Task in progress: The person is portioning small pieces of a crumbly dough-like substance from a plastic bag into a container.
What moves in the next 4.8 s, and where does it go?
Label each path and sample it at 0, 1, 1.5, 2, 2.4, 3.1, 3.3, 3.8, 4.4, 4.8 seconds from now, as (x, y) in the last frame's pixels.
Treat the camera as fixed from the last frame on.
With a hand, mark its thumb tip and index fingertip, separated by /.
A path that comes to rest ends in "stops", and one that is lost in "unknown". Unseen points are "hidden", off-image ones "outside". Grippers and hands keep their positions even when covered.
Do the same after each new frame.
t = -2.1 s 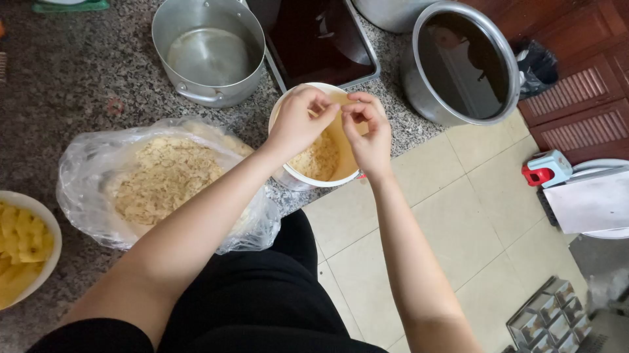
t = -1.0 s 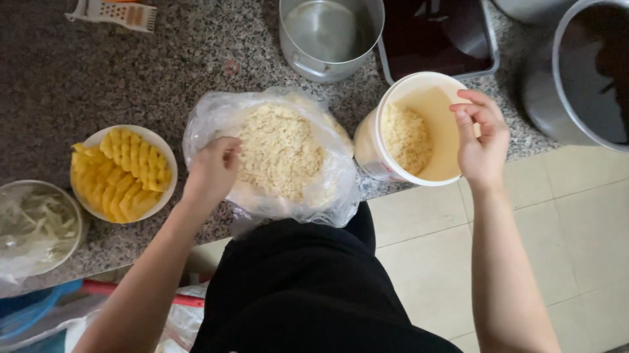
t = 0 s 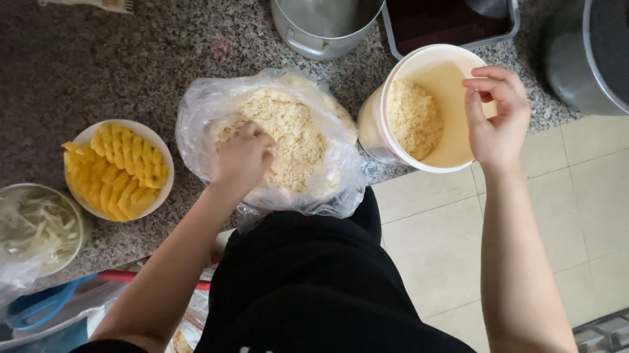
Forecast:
left hand: (269, 153)/(269, 147) (274, 137)/(271, 133) (436, 84)/(438, 79) (440, 90)/(439, 87) (438, 90)/(435, 87) (435, 85)/(430, 83) (437, 84)/(432, 83) stops
right hand: (469, 91)/(463, 85) (468, 87)/(462, 82) (457, 92)/(456, 90) (452, 96)/(452, 96) (452, 97)/(453, 97) (459, 90)/(458, 87) (450, 90)/(450, 84) (447, 94)/(447, 85) (446, 94)/(445, 92) (461, 94)/(459, 94)

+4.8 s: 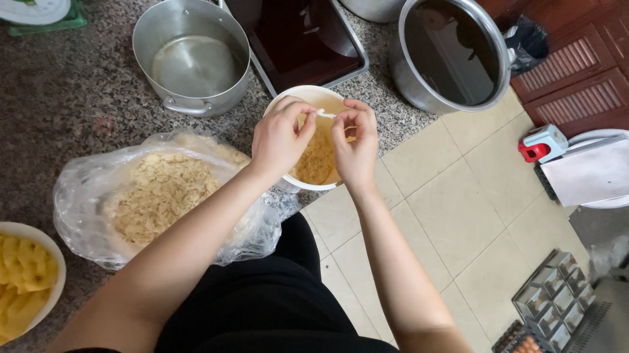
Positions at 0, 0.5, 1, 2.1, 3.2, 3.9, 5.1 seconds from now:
small pale dough-like piece: (323, 114) (323, 117) (319, 136) hidden hidden hidden hidden
left hand: (313, 117)/(313, 114) (314, 120)/(314, 116) (310, 121)/(316, 111) (144, 206)/(149, 196) (210, 179)/(213, 172) (208, 180)/(206, 175) (317, 128)/(322, 125)
right hand: (338, 118)/(337, 119) (326, 120)/(326, 118) (340, 121)/(339, 105) (213, 203)/(196, 196) (238, 198)/(234, 191) (229, 195)/(225, 191) (332, 136)/(327, 133)

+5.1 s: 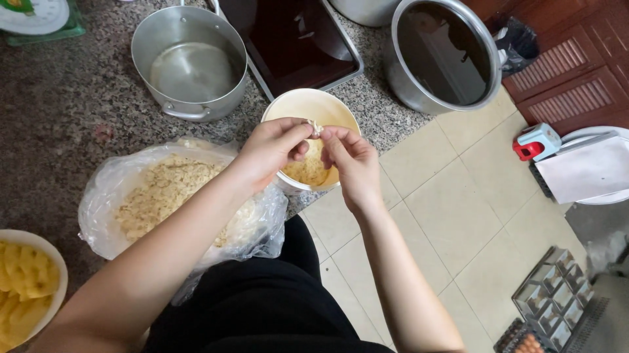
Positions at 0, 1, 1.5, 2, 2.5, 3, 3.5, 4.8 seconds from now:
small pale dough-like piece: (316, 128) (306, 130) (306, 128) (308, 130) (328, 133) (316, 135) (316, 138) (311, 137)
left hand: (312, 128)/(316, 125) (302, 130)/(307, 124) (304, 127)/(307, 124) (304, 129)/(310, 127) (308, 139)/(311, 123) (315, 140)/(316, 135) (315, 145)/(313, 138) (307, 139)/(308, 136)
right hand: (327, 135)/(321, 133) (324, 138)/(323, 130) (326, 138)/(321, 135) (322, 136)/(323, 131) (331, 138)/(331, 137) (320, 141)/(321, 136) (319, 144)/(319, 142) (362, 132)/(357, 131)

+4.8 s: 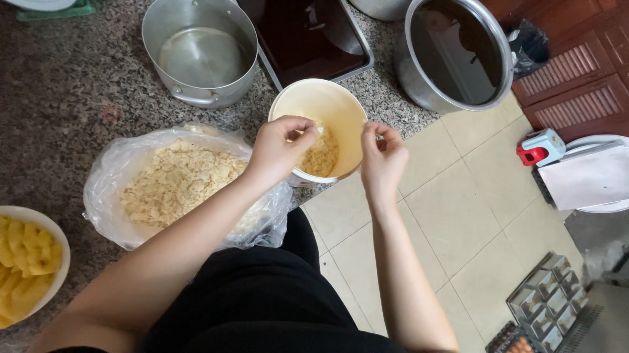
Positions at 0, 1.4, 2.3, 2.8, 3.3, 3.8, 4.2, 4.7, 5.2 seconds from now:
left hand: (315, 133)/(316, 129) (313, 128)/(313, 127) (320, 139)/(317, 132) (319, 139)/(316, 132) (314, 135)/(314, 131) (307, 131)/(312, 116) (260, 139)/(255, 132) (199, 180)/(203, 175) (211, 173)/(212, 172)
right hand: (371, 128)/(366, 127) (357, 129)/(350, 130) (324, 136)/(322, 134) (322, 138)/(322, 136) (339, 134)/(334, 134) (346, 135)/(346, 124) (334, 131)/(324, 137) (248, 186)/(241, 186) (242, 206)/(244, 207)

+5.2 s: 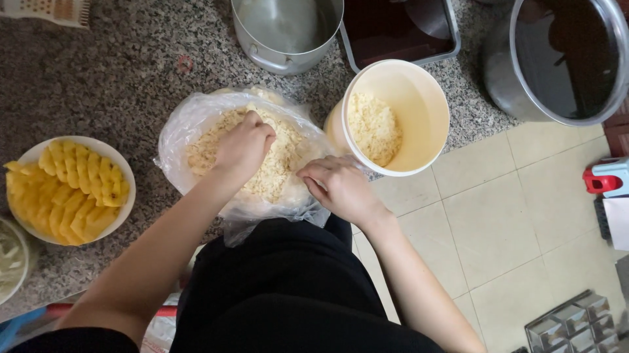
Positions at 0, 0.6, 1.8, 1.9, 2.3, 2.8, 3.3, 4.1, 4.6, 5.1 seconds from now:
small pale dough-like piece: hidden hidden (344, 121) (364, 119) (416, 119) (406, 115) (404, 118) (397, 121) hidden hidden
left hand: (270, 140)/(271, 139) (267, 138)/(267, 136) (340, 126)/(338, 117) (360, 124)/(360, 116) (400, 121)/(401, 120) (399, 124)/(400, 118) (403, 127)/(397, 122) (394, 123)/(392, 120) (353, 107)/(359, 95) (267, 147)/(267, 144)
right hand: (307, 180)/(307, 181) (309, 167)/(304, 167) (347, 134)/(347, 129) (369, 127)/(368, 122) (437, 122)/(435, 116) (406, 124)/(407, 121) (406, 127)/(407, 121) (400, 129)/(400, 127) (422, 120)/(407, 128) (311, 166)/(307, 160)

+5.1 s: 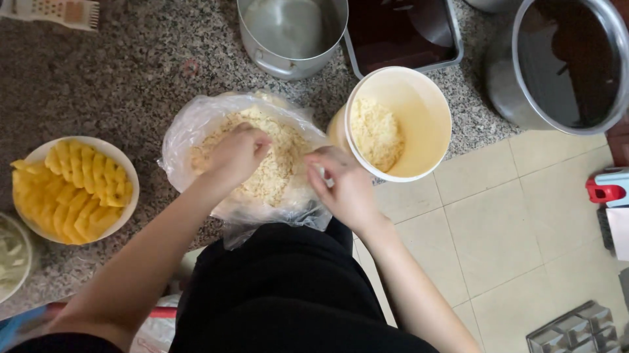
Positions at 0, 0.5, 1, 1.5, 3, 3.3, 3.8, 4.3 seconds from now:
small pale dough-like piece: hidden hidden hidden (318, 138) (380, 140) (391, 143) (401, 137) (401, 138)
left hand: (267, 149)/(268, 146) (263, 153)/(263, 139) (268, 143)/(267, 142) (307, 142)/(313, 144) (374, 143)/(373, 139) (384, 149)/(385, 143) (396, 138)/(396, 135) (396, 137)/(401, 133)
right hand: (309, 169)/(305, 163) (308, 178)/(306, 171) (308, 171)/(305, 168) (318, 151)/(317, 147) (378, 145)/(375, 144) (388, 146)/(385, 147) (396, 146)/(394, 143) (398, 145)/(394, 143)

